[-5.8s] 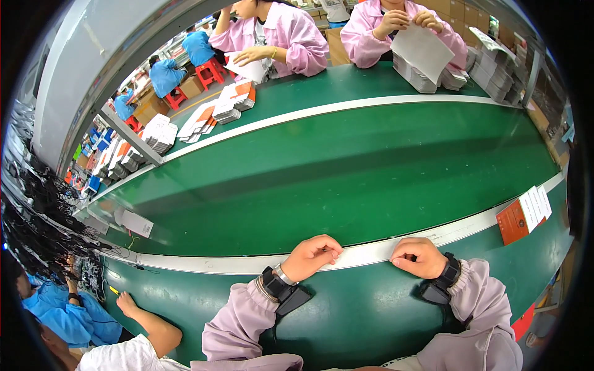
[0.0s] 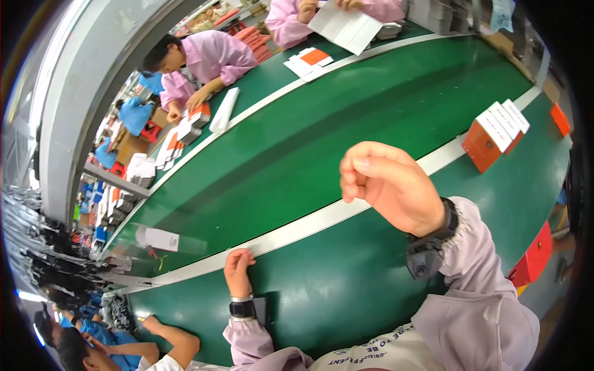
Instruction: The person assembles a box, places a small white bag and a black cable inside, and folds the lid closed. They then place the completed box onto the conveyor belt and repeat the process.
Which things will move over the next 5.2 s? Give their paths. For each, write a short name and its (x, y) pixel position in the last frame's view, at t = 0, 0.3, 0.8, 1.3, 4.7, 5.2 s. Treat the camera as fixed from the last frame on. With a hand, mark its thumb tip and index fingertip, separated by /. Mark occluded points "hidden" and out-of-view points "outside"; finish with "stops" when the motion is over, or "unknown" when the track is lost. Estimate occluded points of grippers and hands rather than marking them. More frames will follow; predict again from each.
left hand: (246, 254)/(246, 250) (251, 251)/(253, 247) (254, 244)/(256, 241) (259, 244)/(261, 241) (251, 248)/(254, 245) (251, 249)/(253, 246)
right hand: (372, 166)/(367, 178) (380, 164)/(377, 167) (352, 164)/(355, 168) (366, 165)/(364, 161) unknown

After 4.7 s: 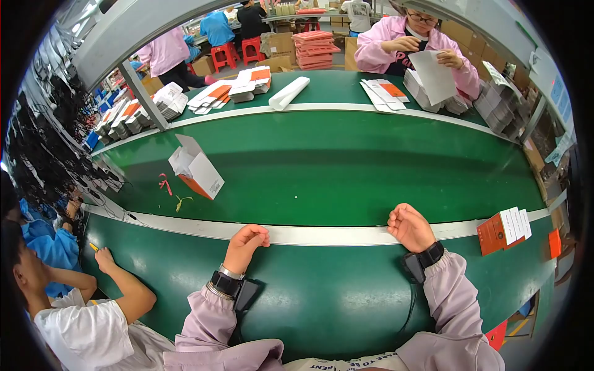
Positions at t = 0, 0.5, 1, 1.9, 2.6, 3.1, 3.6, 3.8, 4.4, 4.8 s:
orange and white cardboard box: (199, 173) (199, 173) (199, 173) (215, 172) (360, 226) (375, 227) (374, 233) (371, 236) (370, 239) (367, 238)
left hand: (262, 234)/(266, 233) (261, 235)/(264, 233) (260, 235)/(263, 233) (230, 181)/(197, 175) (343, 243)/(314, 210) (356, 231)/(351, 209) (339, 221)/(345, 210) (340, 226)/(347, 219) (352, 231)/(349, 213) (350, 232)/(349, 229)

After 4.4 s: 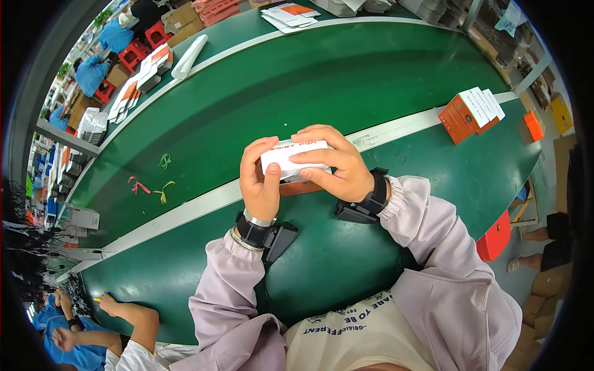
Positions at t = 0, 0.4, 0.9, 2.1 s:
orange and white cardboard box: (297, 166) (296, 165) (378, 127) (448, 124)
left hand: (281, 163)/(271, 145) (283, 165)/(279, 163) (210, 164)/(219, 159) (216, 174)/(221, 174)
right hand: (307, 174)/(298, 157) (312, 185)/(303, 174) (388, 138)/(393, 126) (333, 129)/(332, 133)

